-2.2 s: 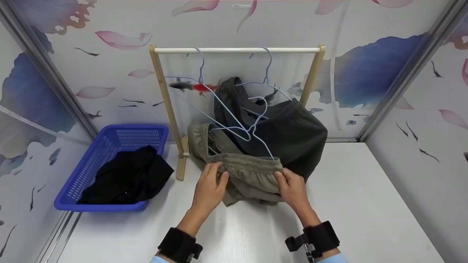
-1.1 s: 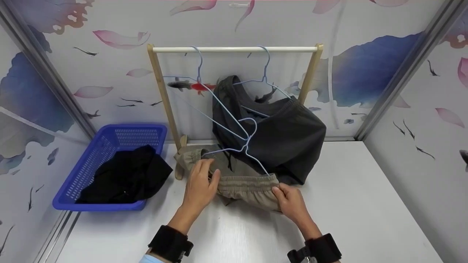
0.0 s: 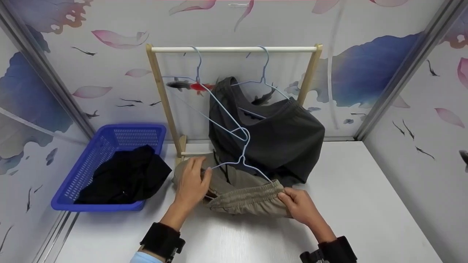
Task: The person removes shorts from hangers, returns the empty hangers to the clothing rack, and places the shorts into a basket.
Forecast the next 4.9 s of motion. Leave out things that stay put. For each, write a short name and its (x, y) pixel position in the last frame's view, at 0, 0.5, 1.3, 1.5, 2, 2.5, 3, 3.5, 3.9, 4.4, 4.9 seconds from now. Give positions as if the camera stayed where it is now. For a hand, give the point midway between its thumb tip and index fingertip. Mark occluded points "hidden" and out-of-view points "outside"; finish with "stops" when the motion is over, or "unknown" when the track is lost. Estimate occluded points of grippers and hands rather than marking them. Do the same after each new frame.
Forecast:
light blue wire hanger: (238, 175) (239, 181) (241, 183) (241, 184) (244, 186) (247, 188) (249, 188) (250, 185) stops
left hand: (213, 163) (212, 166) (208, 175) (207, 178) (207, 182) (208, 182) (210, 181) (210, 179) (210, 175) stops
right hand: (286, 199) (288, 203) (287, 206) (287, 206) (289, 207) (291, 207) (295, 207) (293, 200) (288, 191) (280, 189) (274, 187)

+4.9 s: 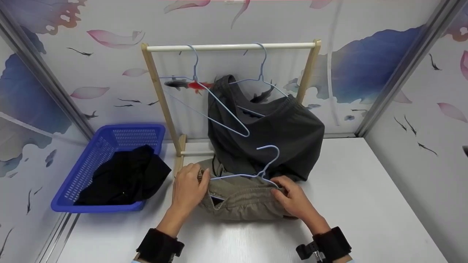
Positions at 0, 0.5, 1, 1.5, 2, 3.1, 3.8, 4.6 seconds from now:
left hand: (208, 173) (209, 174) (207, 175) (207, 174) (206, 170) (197, 167) (192, 167) (190, 167)

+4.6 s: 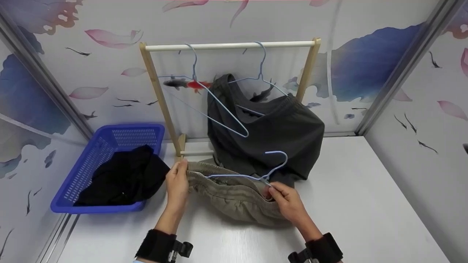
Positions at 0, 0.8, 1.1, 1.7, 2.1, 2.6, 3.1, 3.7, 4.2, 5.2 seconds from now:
left hand: (189, 166) (188, 165) (186, 161) (184, 167) (183, 170) (182, 171) (180, 170) (193, 175) (198, 178) (190, 171)

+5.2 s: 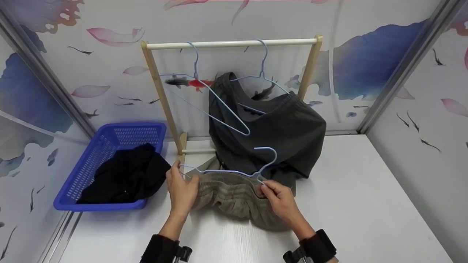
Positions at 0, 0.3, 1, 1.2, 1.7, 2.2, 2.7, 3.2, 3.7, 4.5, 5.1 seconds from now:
light blue wire hanger: (251, 184) (250, 184) (246, 185) (244, 185) (241, 186) (239, 185) (236, 184) (232, 183) (230, 183) (226, 182) (224, 182)
left hand: (192, 169) (202, 171) (222, 171) (229, 171) (241, 177) (240, 176) (236, 174) (233, 174) (230, 174) (224, 173) (222, 172)
right hand: (263, 188) (262, 188) (260, 188) (257, 188) (256, 188) (257, 186) (263, 189) (270, 191) (271, 191) (274, 188) (278, 188)

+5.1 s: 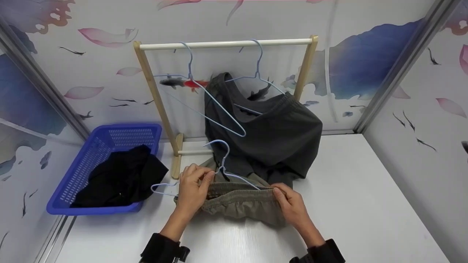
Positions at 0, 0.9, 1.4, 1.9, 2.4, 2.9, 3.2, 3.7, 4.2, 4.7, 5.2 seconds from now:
light blue wire hanger: (220, 184) (218, 185) (216, 185) (215, 185) (215, 185) (214, 184) (214, 183) (216, 183) (219, 183) (224, 183) (232, 178)
right hand: (274, 189) (279, 191) (280, 191) (282, 192) (284, 192) (286, 192) (281, 193) (279, 192) (272, 191) (273, 195) (280, 193)

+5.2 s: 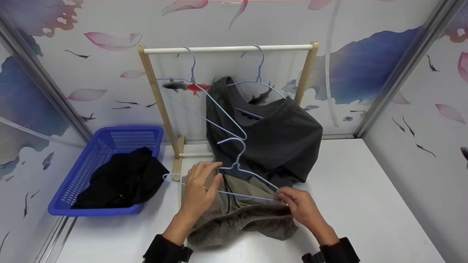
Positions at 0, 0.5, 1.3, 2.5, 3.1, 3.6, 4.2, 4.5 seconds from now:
light blue wire hanger: (233, 180) (242, 171) (259, 159) (256, 132) (252, 116) (248, 104) (242, 101) (241, 104)
right hand: (280, 196) (291, 191) (308, 183) (301, 158) (295, 144) (292, 130) (287, 126) (284, 127)

